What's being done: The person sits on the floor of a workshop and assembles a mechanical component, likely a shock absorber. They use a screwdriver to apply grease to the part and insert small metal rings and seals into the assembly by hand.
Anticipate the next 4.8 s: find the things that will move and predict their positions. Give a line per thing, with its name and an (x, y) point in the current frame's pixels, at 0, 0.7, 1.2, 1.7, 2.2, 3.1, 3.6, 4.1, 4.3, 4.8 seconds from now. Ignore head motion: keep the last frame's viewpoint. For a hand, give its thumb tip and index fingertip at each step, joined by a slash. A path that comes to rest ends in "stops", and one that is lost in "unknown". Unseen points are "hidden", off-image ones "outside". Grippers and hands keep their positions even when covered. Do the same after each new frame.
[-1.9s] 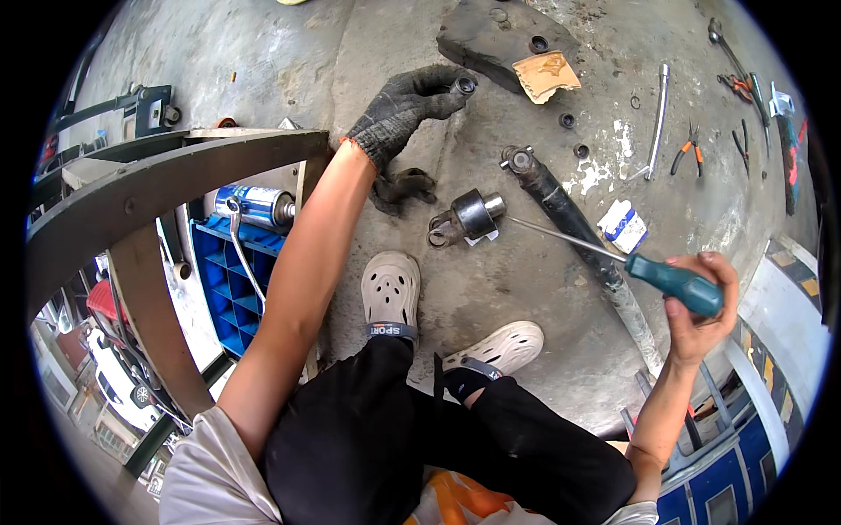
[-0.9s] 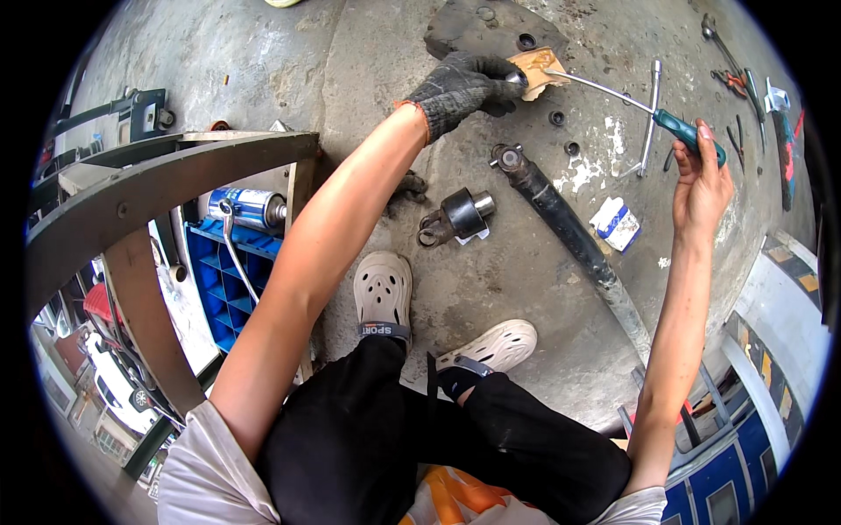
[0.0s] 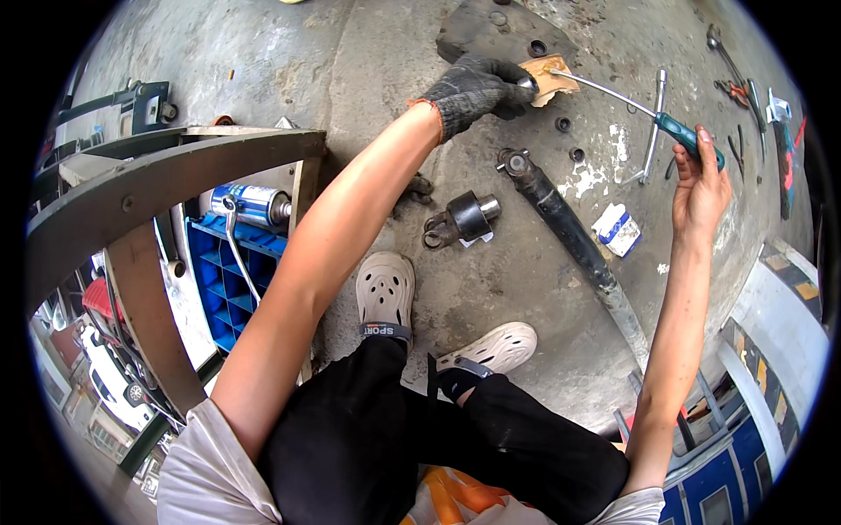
green-handled screwdriver: (660, 118) (704, 149) (740, 252) (731, 261) (726, 257) (745, 260) (541, 254) (487, 270) (480, 265) (507, 286)
small metal bearing cap: (527, 88) (527, 86) (521, 150) (537, 186) (541, 190) (515, 149) (452, 109) (476, 137) (483, 160) (510, 249)
left hand: (536, 87)/(530, 86) (526, 98)/(525, 83) (502, 167)/(529, 130) (524, 211)/(554, 167) (524, 212)/(551, 175) (507, 169)/(523, 130) (449, 126)/(458, 99) (470, 160)/(482, 125) (477, 182)/(489, 141) (497, 265)/(521, 232)
right hand: (705, 139)/(698, 130) (747, 193)/(735, 160) (780, 288)/(780, 213) (774, 308)/(781, 212) (771, 306)/(779, 210) (782, 304)/(789, 232) (571, 283)/(568, 254) (495, 304)/(517, 259) (489, 290)/(509, 257) (550, 298)/(548, 278)

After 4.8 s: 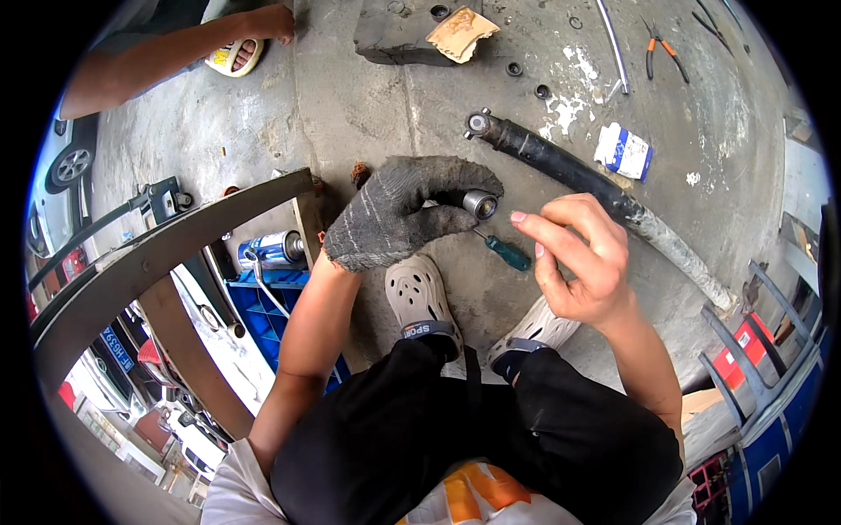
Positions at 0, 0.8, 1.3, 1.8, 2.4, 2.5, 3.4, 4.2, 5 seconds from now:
small metal bearing cap: (481, 205) (492, 218) (488, 200) (498, 178) (510, 192) (508, 199) (512, 210) (497, 175) (478, 193)
left hand: (471, 224)/(487, 184) (480, 231)/(503, 201) (476, 216)/(496, 182) (470, 187)/(503, 154) (501, 211)/(516, 175) (499, 218)/(519, 182) (486, 217)/(523, 193) (496, 192)/(511, 148) (481, 210)/(493, 173)
right hand: (545, 241)/(525, 218) (536, 245)/(507, 222) (536, 238)/(504, 207) (525, 261)/(506, 189) (596, 229)/(568, 201) (592, 229)/(574, 200) (560, 236)/(531, 213) (587, 229)/(549, 210) (548, 248)/(509, 221)

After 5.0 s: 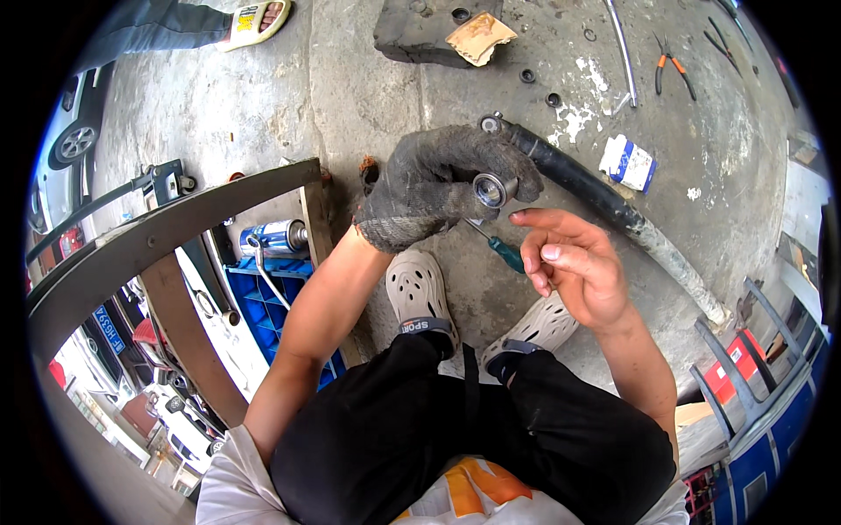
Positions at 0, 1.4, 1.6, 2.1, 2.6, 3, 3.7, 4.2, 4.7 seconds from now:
small metal bearing cap: (489, 190) (528, 192) (527, 192) (511, 188) (507, 180) (512, 180) (519, 178) (457, 149) (477, 148)
left hand: (492, 206)/(504, 172) (512, 206)/(534, 167) (512, 206)/(536, 170) (508, 214)/(519, 170) (502, 205)/(513, 162) (506, 198)/(516, 153) (504, 188)/(517, 158) (473, 167)/(460, 141) (489, 174)/(478, 136)
right hand: (552, 248)/(515, 220) (534, 251)/(535, 198) (533, 252)/(532, 202) (559, 242)/(546, 219) (546, 254)/(532, 225) (548, 248)/(538, 197) (537, 261)/(516, 206) (463, 261)/(452, 229) (448, 246)/(441, 243)

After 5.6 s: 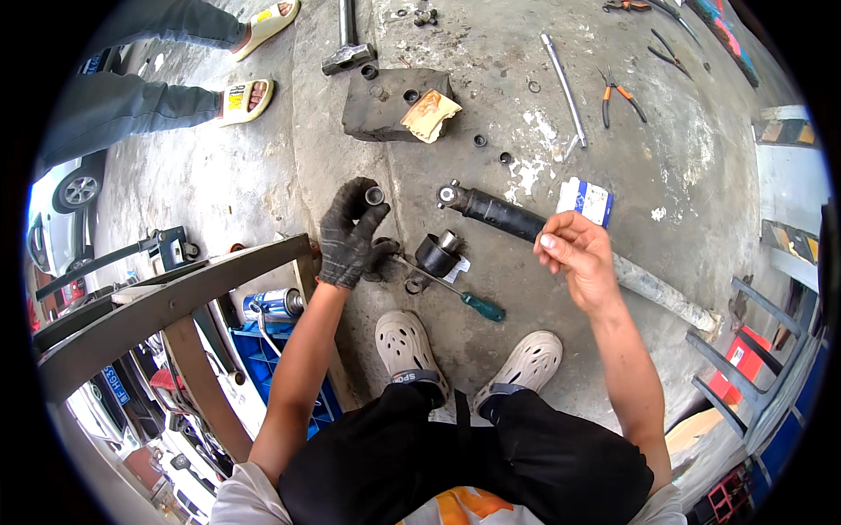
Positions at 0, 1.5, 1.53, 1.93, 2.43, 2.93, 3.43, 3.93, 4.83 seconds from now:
small metal bearing cap: (374, 196) (440, 204) (443, 204) (442, 212) (418, 209) (387, 238) (399, 251) (438, 256) (378, 185)
long black and gray drive shaft: (612, 262) (575, 227) (574, 228) (574, 229) (568, 224) (585, 235) stops
black cylindrical forked yoke: (435, 259) (435, 259) (435, 259) (435, 259) (435, 259) (431, 262) (509, 264) (499, 262) (468, 314)
left hand: (386, 211)/(376, 188) (441, 220)/(440, 202) (442, 220)/(441, 202) (440, 228)/(447, 203) (420, 227)/(421, 201) (396, 244)/(396, 238) (404, 252)/(403, 243) (437, 273)/(441, 251) (382, 207)/(393, 167)
right hand: (550, 241)/(544, 236) (561, 238)/(565, 209) (561, 240)/(565, 211) (558, 241)/(562, 212) (549, 236)/(553, 204) (457, 255)/(422, 232) (504, 288)/(530, 248) (499, 292)/(514, 225) (504, 324)/(465, 310)

